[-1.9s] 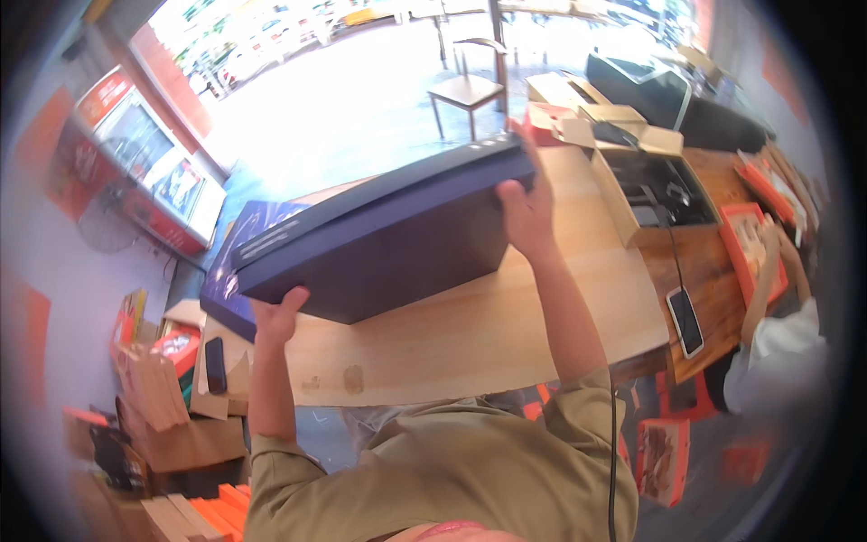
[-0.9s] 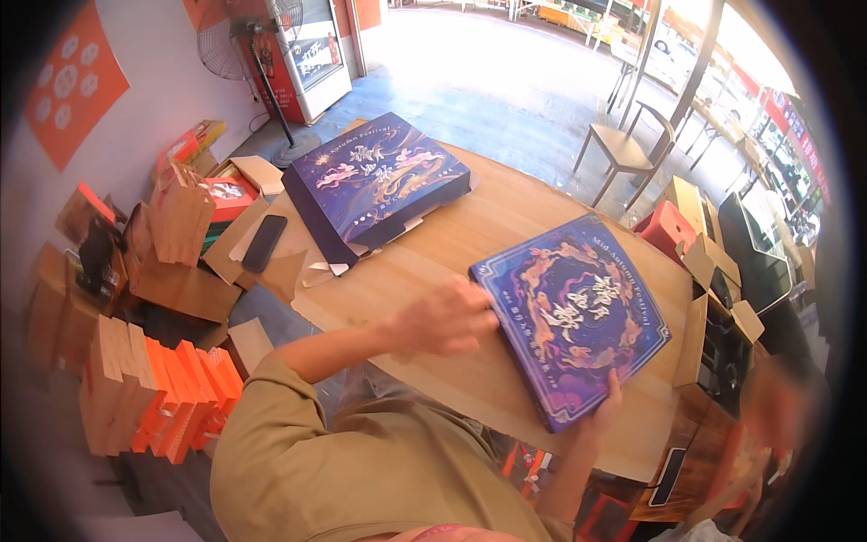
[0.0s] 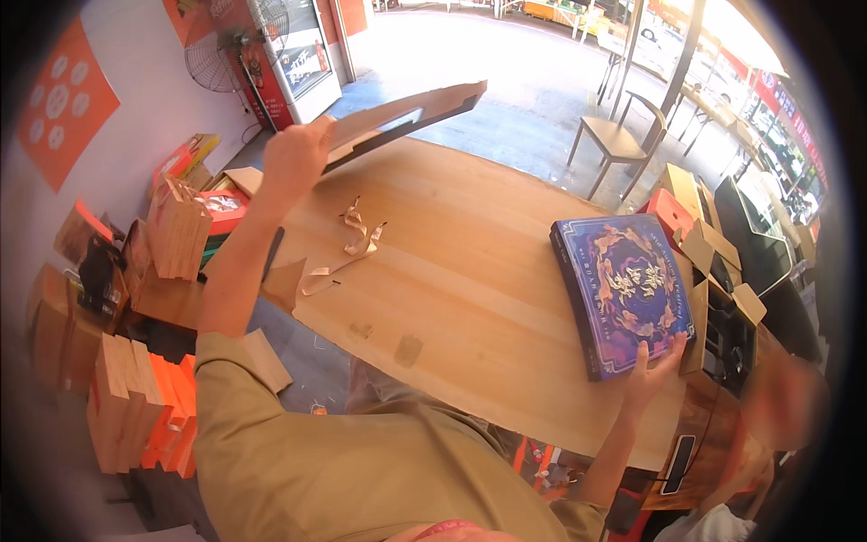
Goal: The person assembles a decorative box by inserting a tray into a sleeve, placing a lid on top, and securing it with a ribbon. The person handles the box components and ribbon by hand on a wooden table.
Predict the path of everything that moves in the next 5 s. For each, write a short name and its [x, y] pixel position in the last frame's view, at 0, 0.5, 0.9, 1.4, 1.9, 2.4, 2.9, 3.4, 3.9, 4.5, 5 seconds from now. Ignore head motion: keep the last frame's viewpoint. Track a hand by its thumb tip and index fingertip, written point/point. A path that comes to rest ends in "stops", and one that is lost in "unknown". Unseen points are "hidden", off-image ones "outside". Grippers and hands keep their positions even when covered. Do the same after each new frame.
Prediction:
purple gift box with circular artwork: [623, 291] [639, 299] stops
purple printed cardboard sleeve: [386, 129] [475, 199] [465, 202] [465, 209] [473, 214] [510, 238] [475, 215] [471, 212] [469, 222] [456, 218] [455, 215]
left hand: [330, 127]/[325, 130] [414, 101]/[404, 102] [413, 101]/[398, 109] [420, 109]/[419, 119] [397, 128]/[391, 137] [364, 213]/[399, 194] [401, 158]/[403, 151] [422, 185]/[437, 177] [395, 205]/[420, 208] [354, 263]/[398, 208] [372, 258]/[407, 203]
right hand: [646, 344]/[683, 332] [601, 237]/[667, 169] [573, 196]/[643, 151] [539, 231]/[650, 180] [537, 249]/[637, 184] [577, 235]/[664, 190] [574, 214]/[608, 166] [562, 192]/[600, 170] [570, 210]/[601, 166] [568, 209]/[604, 171] [561, 196]/[577, 173]

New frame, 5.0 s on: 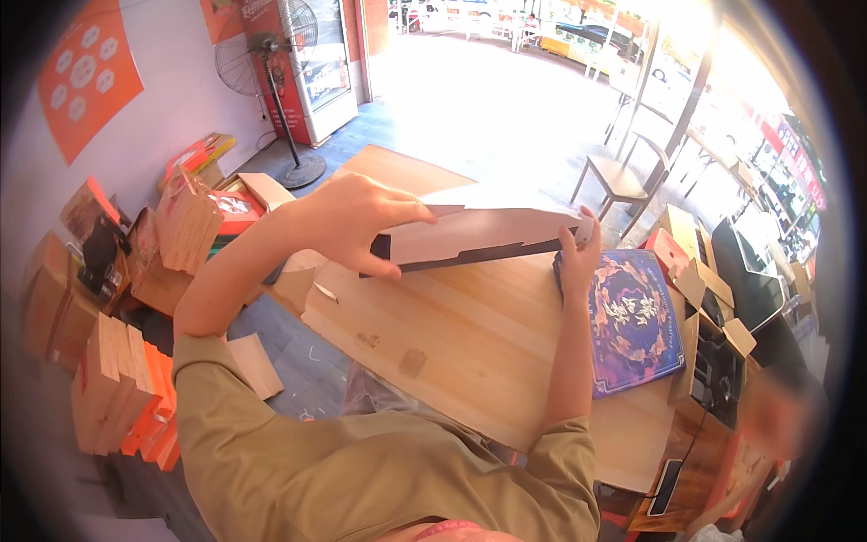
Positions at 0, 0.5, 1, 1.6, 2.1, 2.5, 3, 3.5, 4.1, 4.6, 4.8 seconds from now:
purple printed cardboard sleeve: [477, 233] [486, 231] [482, 230] [494, 213] [479, 226] [480, 226] [478, 224] [480, 236] [486, 244] stops
left hand: [394, 267]/[431, 220] [381, 271]/[382, 247] [371, 264]/[415, 191] [392, 229]/[419, 164] [370, 161]/[404, 113] [379, 158]/[413, 128] [389, 148]/[407, 147] [392, 161]/[404, 154] [383, 168]/[409, 134] stops
right hand: [566, 228]/[582, 208] [585, 234]/[598, 211] [597, 241]/[611, 218] [603, 234]/[596, 204] [629, 192]/[621, 174] [630, 194]/[639, 165] [630, 213]/[620, 190] [634, 225]/[619, 198] [619, 218]/[617, 204] [620, 218]/[620, 210] [628, 207]/[627, 196]

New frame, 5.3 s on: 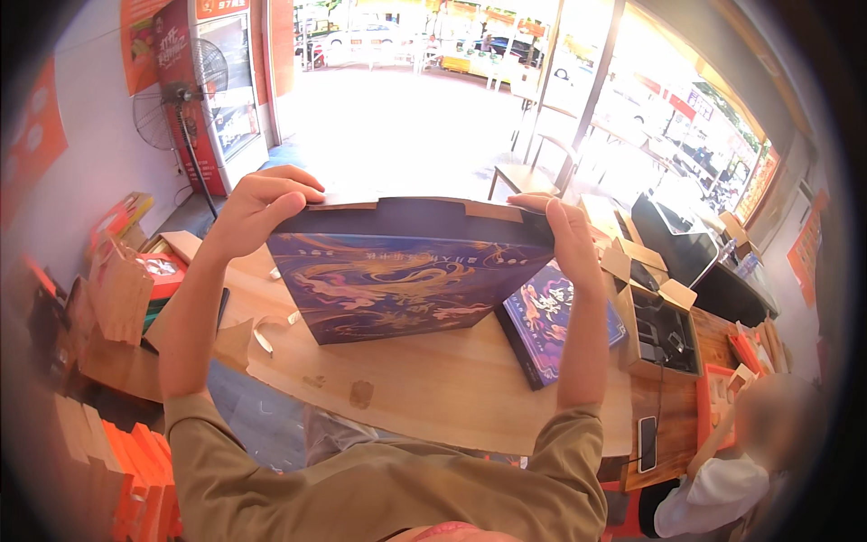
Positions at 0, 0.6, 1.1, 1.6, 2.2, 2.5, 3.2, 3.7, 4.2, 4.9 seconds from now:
purple printed cardboard sleeve: [406, 271] [400, 272] [402, 275] [410, 278] [425, 305] [431, 309] [438, 310] [409, 299] stops
left hand: [304, 202]/[318, 200] [333, 229]/[347, 195] [360, 231]/[382, 200] [351, 264]/[385, 202] [319, 324]/[373, 258] [317, 322]/[365, 261] [333, 325]/[377, 267] [428, 340]/[475, 314] [440, 340]/[489, 318] [433, 342]/[482, 313]
right hand: [534, 207]/[515, 197] [511, 234]/[505, 206] [504, 232]/[501, 208] [509, 247]/[503, 204] [490, 336]/[499, 303] [491, 344]/[527, 310] [490, 346]/[527, 317] [474, 348]/[510, 325] [470, 343]/[505, 323] [469, 342]/[498, 318]

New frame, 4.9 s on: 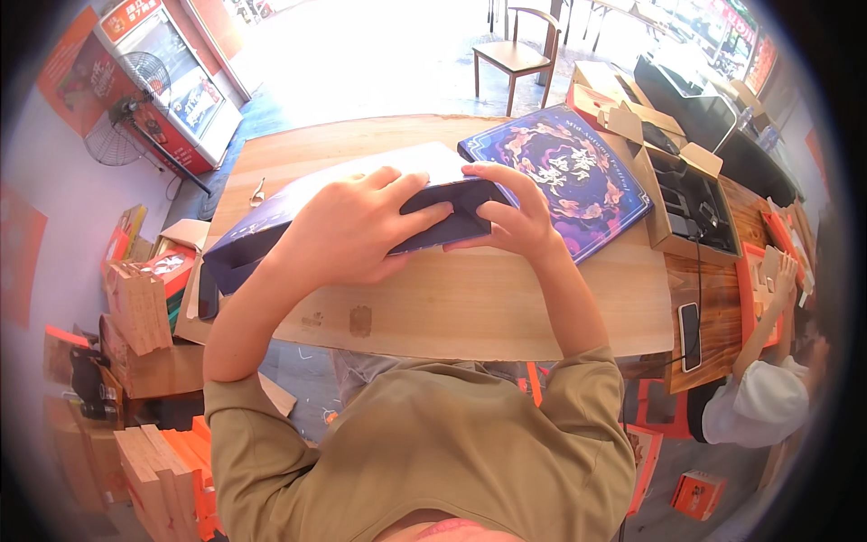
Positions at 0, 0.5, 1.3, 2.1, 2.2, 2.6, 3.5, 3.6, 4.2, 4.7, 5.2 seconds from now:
purple printed cardboard sleeve: [355, 203] [349, 205] [354, 192] [365, 198] [355, 188] [349, 156] [383, 168] [381, 167] [361, 170] [329, 174] [322, 183]
cream ribbon: [259, 286] [259, 286] [259, 286] [259, 286] [259, 286] [259, 286] [267, 250] [263, 251] [280, 264] [308, 281] [298, 289]
left hand: [402, 251]/[449, 204] [411, 257]/[447, 176] [403, 234]/[430, 197] [278, 241]/[277, 220] [289, 259]/[271, 229] [339, 288]/[291, 253] [275, 286]/[272, 271] [276, 298]/[282, 288] [347, 298]/[346, 294] [360, 249]/[371, 261] [350, 252]/[352, 242]
right hand: [450, 241]/[475, 205] [446, 240]/[463, 214] [454, 231]/[468, 187] [479, 243]/[486, 209] [483, 234]/[486, 193] [448, 201]/[449, 167] [450, 198]/[437, 193] [439, 217]/[422, 206] [414, 233]/[402, 205] [363, 234]/[354, 228] [358, 242]/[349, 236]

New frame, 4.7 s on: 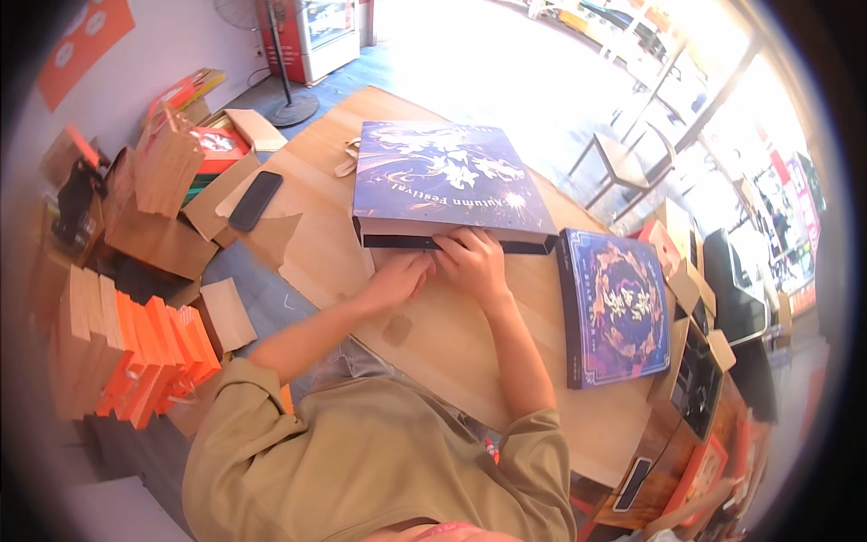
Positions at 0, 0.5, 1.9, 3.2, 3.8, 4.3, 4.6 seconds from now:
purple printed cardboard sleeve: [447, 179] [436, 183] [448, 169] [445, 186] [429, 176] [421, 178] [405, 178]
cream ribbon: [368, 264] [355, 266] [415, 248] [357, 261] [370, 280] [387, 267] [358, 258]
left hand: [426, 262]/[428, 277] [417, 259]/[423, 250] [389, 287]/[384, 286] [304, 269]/[303, 266] [338, 309]/[343, 309] [402, 307]/[406, 305] [439, 261]/[445, 266]
right hand: [441, 252]/[440, 243] [433, 257]/[430, 247] [489, 231]/[480, 211] [518, 266]/[508, 251] [481, 257]/[479, 246] [470, 253]/[472, 241] [458, 248]/[462, 243]

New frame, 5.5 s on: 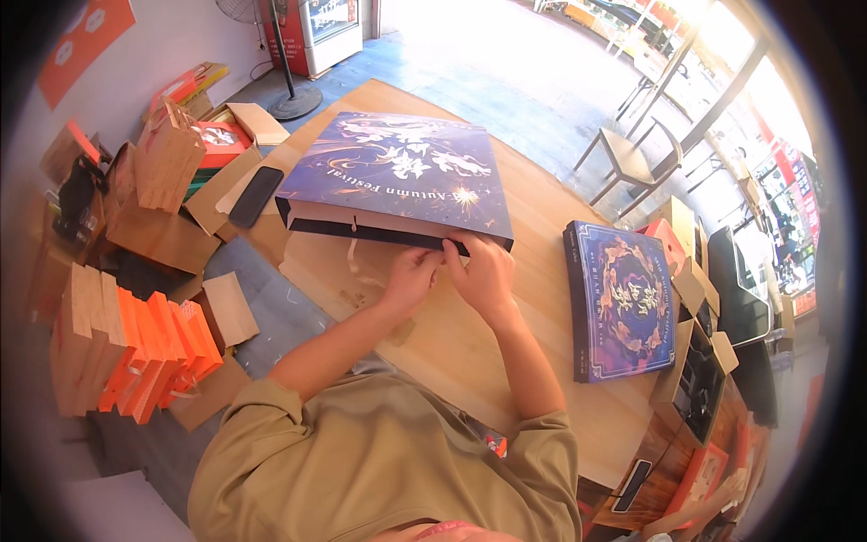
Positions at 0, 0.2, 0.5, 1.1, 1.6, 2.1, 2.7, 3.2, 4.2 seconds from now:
purple printed cardboard sleeve: [402, 173] [404, 175] [403, 174] [430, 166] [452, 168] [458, 179] stops
cream ribbon: [355, 262] [359, 262] [356, 262] [391, 240] [434, 265] [434, 265] [434, 265] hidden hidden
cream ribbon: [328, 152] [328, 152] [328, 152] [328, 152] [328, 152] [340, 163] [336, 204] [346, 254] [339, 250]
left hand: [440, 253]/[448, 255] [445, 256]/[451, 258] [436, 258]/[440, 260] [395, 229]/[381, 226] [402, 243]/[398, 238] [337, 137]/[329, 134] [372, 233]/[374, 239] [414, 231]/[413, 226] [422, 265]/[422, 259]
right hand: [450, 244]/[456, 242] [457, 243]/[460, 237] [459, 251]/[455, 224] [488, 236]/[476, 220] [514, 246]/[501, 224] [481, 259]/[497, 236] [472, 234]/[467, 235] [479, 231]/[468, 233] [467, 232]/[456, 228]

